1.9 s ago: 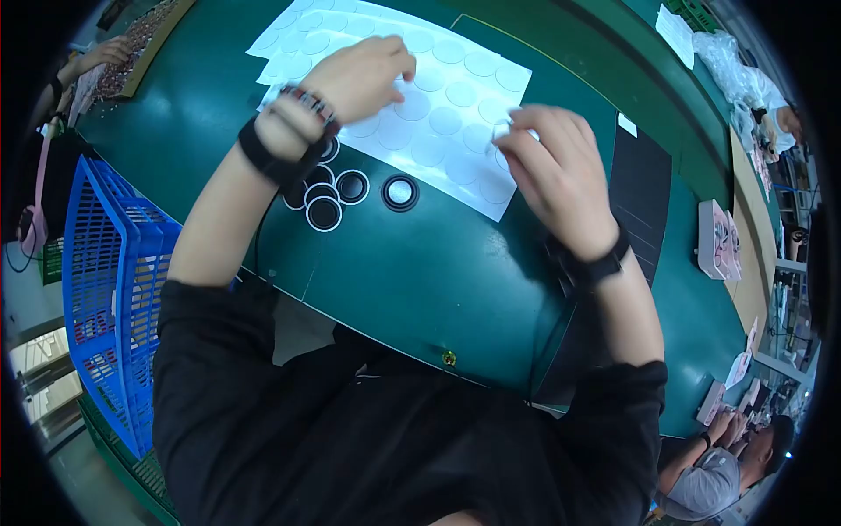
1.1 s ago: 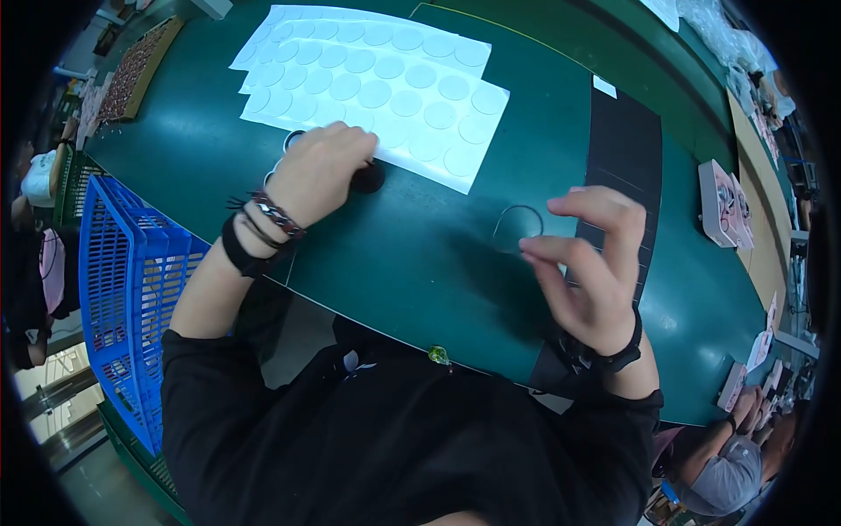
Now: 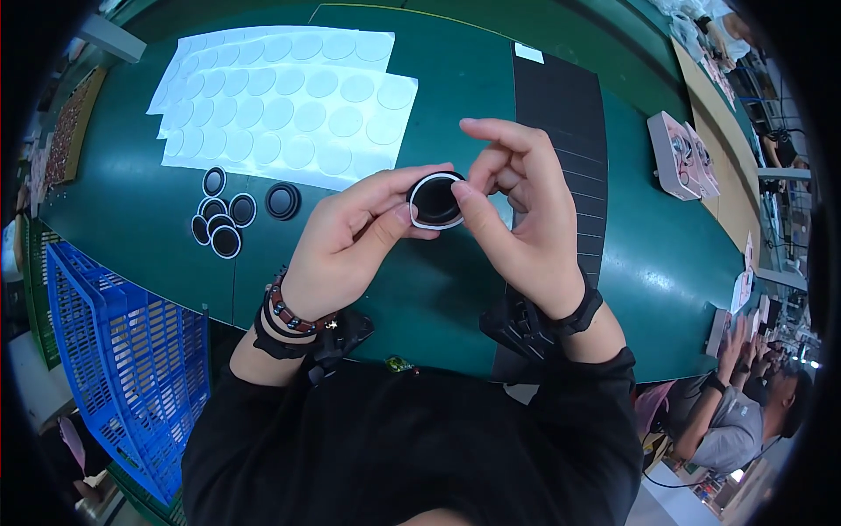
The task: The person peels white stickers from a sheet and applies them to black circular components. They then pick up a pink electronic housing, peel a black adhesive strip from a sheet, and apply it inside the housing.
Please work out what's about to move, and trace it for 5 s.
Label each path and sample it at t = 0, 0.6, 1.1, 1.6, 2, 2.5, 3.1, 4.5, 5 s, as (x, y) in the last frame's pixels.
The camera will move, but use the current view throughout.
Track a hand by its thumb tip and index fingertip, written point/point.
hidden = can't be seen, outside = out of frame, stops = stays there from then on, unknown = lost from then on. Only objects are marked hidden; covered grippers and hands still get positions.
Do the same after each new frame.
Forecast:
white ring sticker: (438, 201) (443, 203) (440, 190) (446, 215) (452, 228) (452, 218) (394, 208) (452, 217) (444, 240)
black circular component: (439, 199) (446, 207) (449, 192) (450, 215) (456, 226) (462, 218) (419, 214) (453, 219) (446, 238)
left hand: (409, 206)/(440, 163) (428, 205)/(446, 186) (424, 182)/(425, 178) (420, 197)/(419, 198) (431, 220)/(427, 212) (429, 201)/(427, 198) (389, 197)/(385, 201) (424, 192)/(418, 198) (423, 220)/(416, 223)
right hand: (458, 194)/(462, 122) (455, 201)/(456, 131) (447, 190)/(480, 87) (443, 212)/(464, 96) (447, 223)/(465, 104) (450, 226)/(462, 110) (423, 232)/(431, 117) (447, 234)/(452, 123) (449, 244)/(441, 133)

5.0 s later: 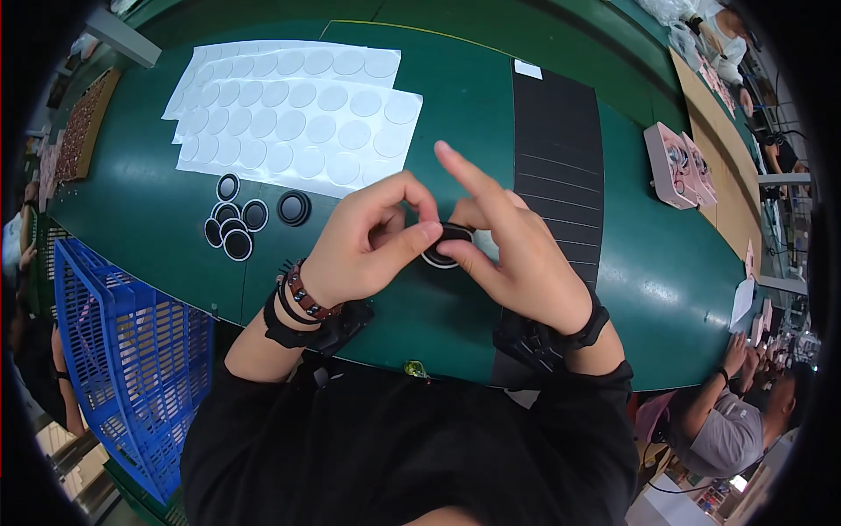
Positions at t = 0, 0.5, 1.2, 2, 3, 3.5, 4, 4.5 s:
white ring sticker: (445, 247) (443, 248) (440, 233) (437, 259) (248, 241) (245, 234) stops
black circular component: (447, 245) (443, 248) (440, 232) (438, 256) (248, 241) (245, 234) stops
left hand: (425, 226)/(418, 229) (427, 227)/(419, 228) (421, 211)/(417, 214) (425, 238)/(419, 242) (255, 235)/(242, 223) (267, 139)/(262, 110) (266, 160)/(269, 100) (269, 160)/(269, 99)
right hand: (449, 249)/(441, 145) (441, 248)/(431, 151) (438, 241)/(443, 137) (440, 255)/(427, 161) (408, 269)/(388, 190) (298, 87)/(275, 60) (293, 88)/(263, 76) (287, 86)/(271, 80)

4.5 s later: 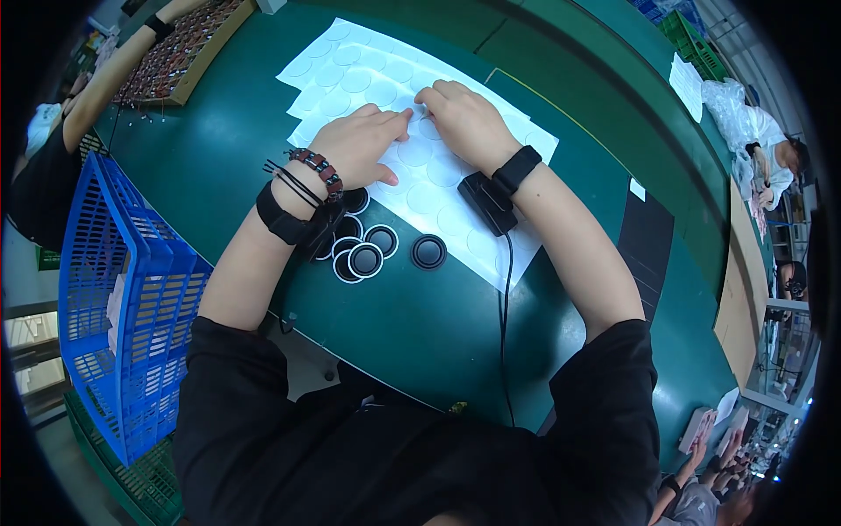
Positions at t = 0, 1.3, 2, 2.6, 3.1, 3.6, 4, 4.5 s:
white ring sticker: (419, 112) (575, 347) (571, 354) (549, 386) (564, 361) (559, 359) (555, 365) (571, 349)
black circular component: (428, 251) (426, 253) (435, 259) (551, 337) (574, 362) (570, 362) (568, 370) (586, 358)
left hand: (387, 180)/(408, 118) (415, 231)/(411, 226) (417, 230)/(430, 231) (521, 326)/(521, 323) (542, 355)/(567, 328) (538, 356)/(562, 328) (552, 355)/(559, 344) (557, 338)/(560, 336)
right hand: (433, 114)/(418, 99) (571, 359)/(584, 360) (570, 365)/(580, 371) (558, 380)/(579, 355) (577, 358)/(620, 311) (567, 353)/(608, 315) (558, 355)/(603, 325) (554, 346)/(616, 301)

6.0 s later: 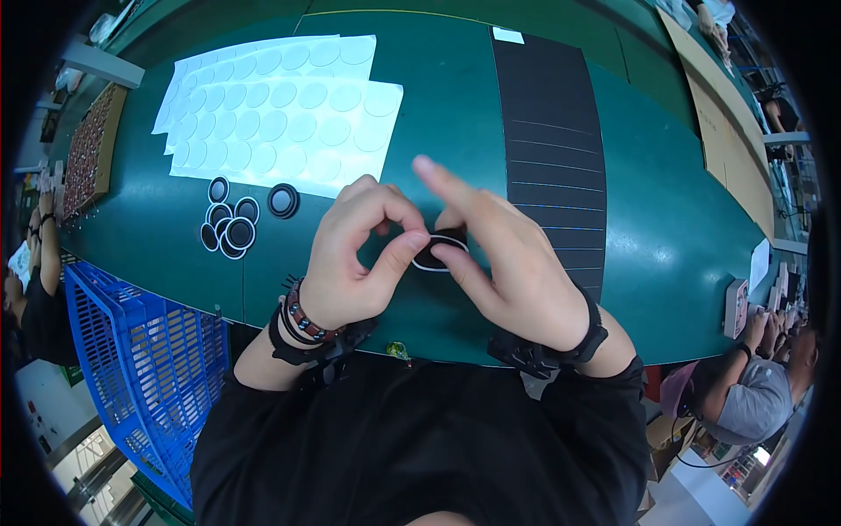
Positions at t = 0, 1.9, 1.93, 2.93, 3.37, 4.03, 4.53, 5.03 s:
white ring sticker: (439, 254) hidden hidden (473, 255) (472, 266) (459, 253) stops
black circular component: (440, 250) (480, 237) (481, 234) (477, 252) (474, 261) (460, 250) stops
left hand: (422, 242)/(414, 237) (438, 238)/(428, 220) (438, 238)/(430, 220) (442, 250)/(439, 243) (444, 255)/(443, 248) (433, 245)/(430, 238) (432, 254)/(430, 244) (431, 255)/(432, 243)
right hand: (442, 251)/(415, 160) (451, 250)/(462, 235) (453, 248)/(460, 227) (470, 257)/(466, 145) (469, 268)/(456, 161) (454, 261)/(447, 145) (453, 259)/(453, 139) (457, 257)/(434, 168)

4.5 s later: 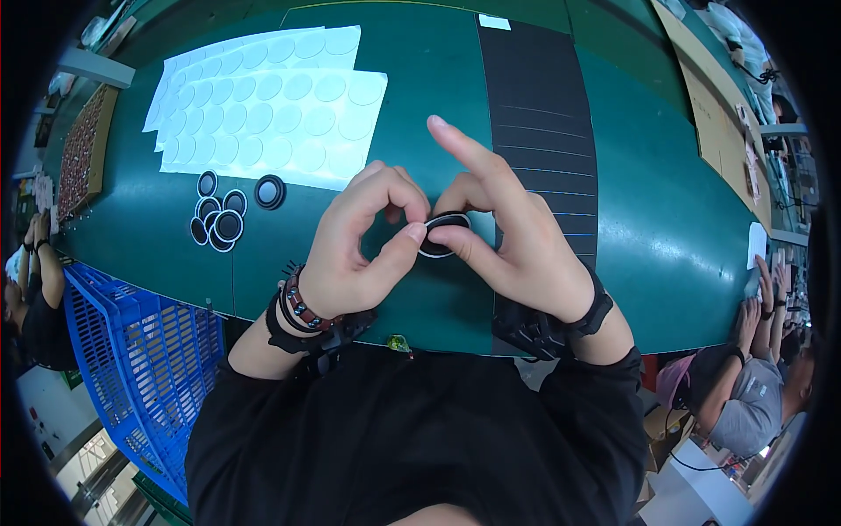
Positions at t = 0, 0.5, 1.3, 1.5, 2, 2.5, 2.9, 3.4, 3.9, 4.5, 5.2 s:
white ring sticker: (443, 235) (438, 233) (437, 235) (438, 242) (432, 238) (406, 256) (231, 233) (217, 223) stops
black circular component: (445, 233) (439, 234) (438, 235) (439, 242) (433, 236) (409, 257) (231, 233) (217, 223) stops
left hand: (414, 238)/(412, 228) (415, 239)/(415, 227) (415, 241)/(411, 230) (420, 244)/(416, 233) (412, 243)/(404, 231) (415, 267)/(400, 259) (236, 220)/(226, 221) (232, 89)/(233, 74) (225, 105)/(228, 84) (178, 92)/(184, 79) (259, 233)/(262, 234)
right hand: (436, 243)/(432, 120) (441, 241)/(411, 149) (452, 234)/(409, 155) (450, 239)/(406, 161) (439, 246)/(428, 135) (425, 264)/(377, 183) (325, 227)/(270, 164) (319, 170)/(298, 150) (260, 122)/(256, 108) (331, 163)/(307, 144) unknown

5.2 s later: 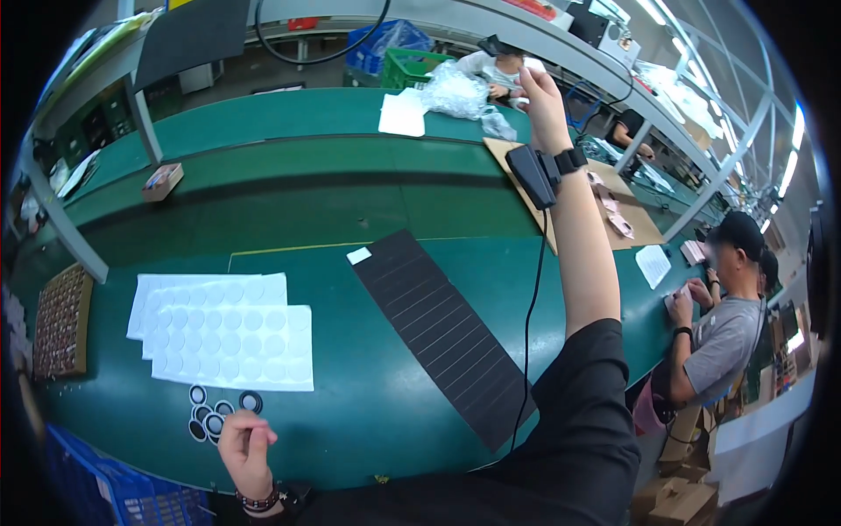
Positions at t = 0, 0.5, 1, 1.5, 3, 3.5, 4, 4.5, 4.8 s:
black adhesive strip: hidden (499, 46) (328, 388) (374, 396) (468, 290) (457, 291) (466, 292) (385, 368) (377, 361)
pink electronic housing: (163, 181) (163, 181) (163, 181) hidden hidden (242, 175) (349, 382) (390, 402) (396, 406)
left hand: (257, 428)/(258, 429) (265, 430)/(266, 428) (345, 395)/(332, 374) (365, 401)/(360, 399) (258, 163)/(257, 165) (269, 178)/(265, 169) (404, 430)/(398, 418) (398, 428)/(386, 419) (390, 421)/(381, 417)
right hand: (522, 67)/(515, 68) (503, 43)/(498, 47) (362, 419)/(339, 391) (384, 395)/(385, 388) (457, 342)/(465, 301) (453, 328)/(461, 295) (458, 348)/(469, 300) (416, 412)/(393, 372) (406, 417)/(381, 371)

